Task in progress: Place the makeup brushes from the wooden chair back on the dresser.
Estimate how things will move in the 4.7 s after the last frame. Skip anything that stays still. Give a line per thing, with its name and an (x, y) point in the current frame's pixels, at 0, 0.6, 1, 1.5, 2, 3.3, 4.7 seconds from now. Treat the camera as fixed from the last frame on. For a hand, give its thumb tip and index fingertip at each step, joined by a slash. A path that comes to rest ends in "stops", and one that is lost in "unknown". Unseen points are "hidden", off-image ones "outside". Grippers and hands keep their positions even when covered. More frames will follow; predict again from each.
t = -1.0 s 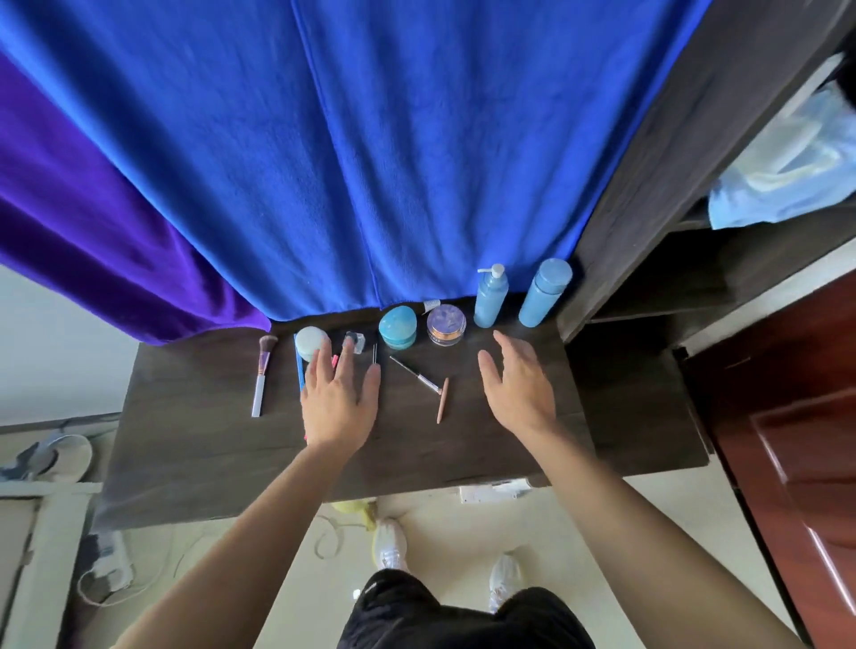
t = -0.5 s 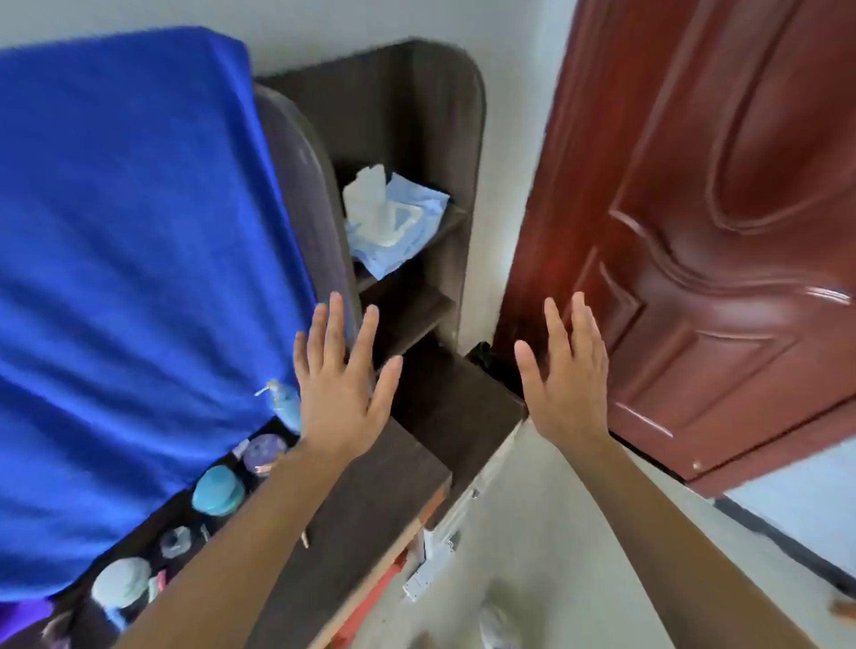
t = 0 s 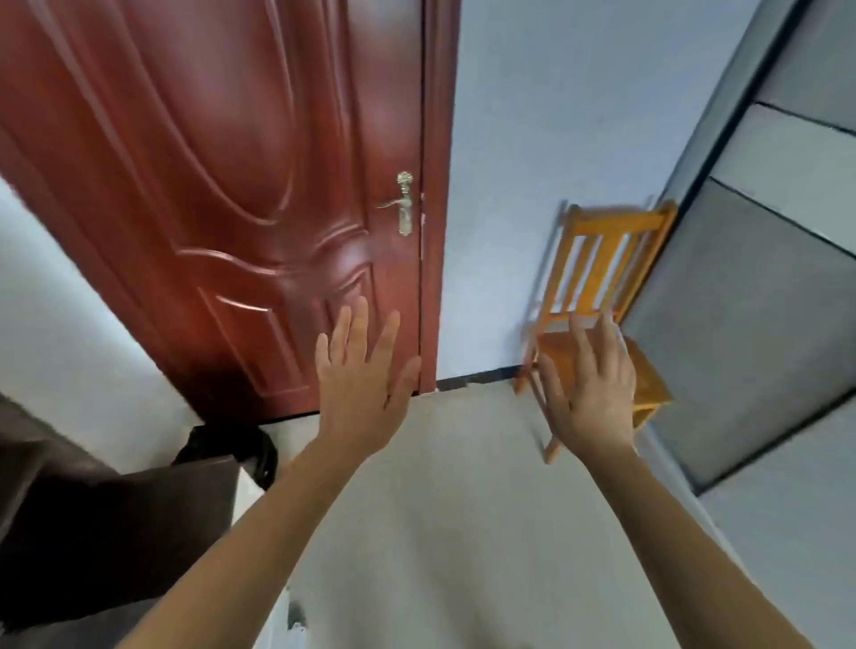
thin dark makeup brush: hidden (589, 374) (589, 374) (589, 374) (589, 374) (588, 354) outside
green-handled makeup brush: hidden (614, 367) (614, 367) (614, 367) (614, 367) (615, 348) (417, 503)
left hand: (411, 359)/(393, 318) (693, 332)/(671, 297) (684, 265)/(662, 253) (656, 278)/(637, 270) (606, 363)/(590, 359) (590, 356)/(588, 358) outside
right hand: (547, 357)/(577, 320) (783, 359)/(820, 331) (756, 292)/(776, 278) (698, 297)/(705, 292) (623, 361)/(624, 362) (615, 355)/(618, 358) (448, 507)/(455, 497)

